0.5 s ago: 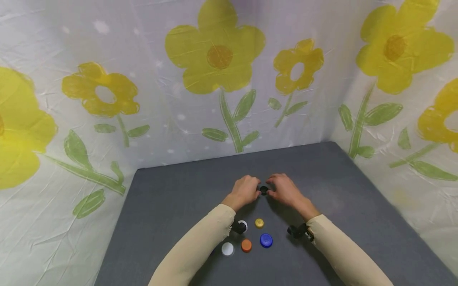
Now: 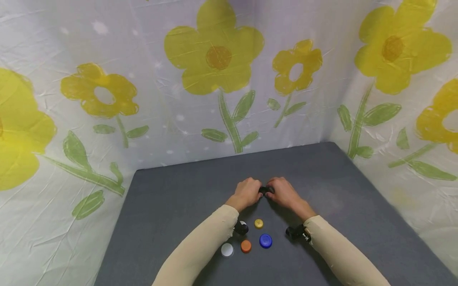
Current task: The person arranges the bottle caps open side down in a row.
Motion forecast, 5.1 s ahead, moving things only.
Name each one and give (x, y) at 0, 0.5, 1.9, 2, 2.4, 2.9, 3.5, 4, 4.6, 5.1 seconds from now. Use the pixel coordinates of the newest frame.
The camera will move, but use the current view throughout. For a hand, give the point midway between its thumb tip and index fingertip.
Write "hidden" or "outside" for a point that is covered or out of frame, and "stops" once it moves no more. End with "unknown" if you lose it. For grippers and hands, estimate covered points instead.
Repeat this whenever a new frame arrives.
black bottle cap: (263, 191) (263, 191) (257, 199) (257, 199) (256, 200) (256, 199) (260, 194) (268, 191) (275, 203) (276, 213)
left hand: (256, 191) (256, 191) (252, 199) (253, 199) (250, 200) (250, 201) (255, 194) (263, 191) (269, 203) (269, 214)
right hand: (262, 190) (261, 191) (256, 199) (256, 200) (254, 198) (253, 199) (257, 196) (266, 193) (272, 205) (272, 214)

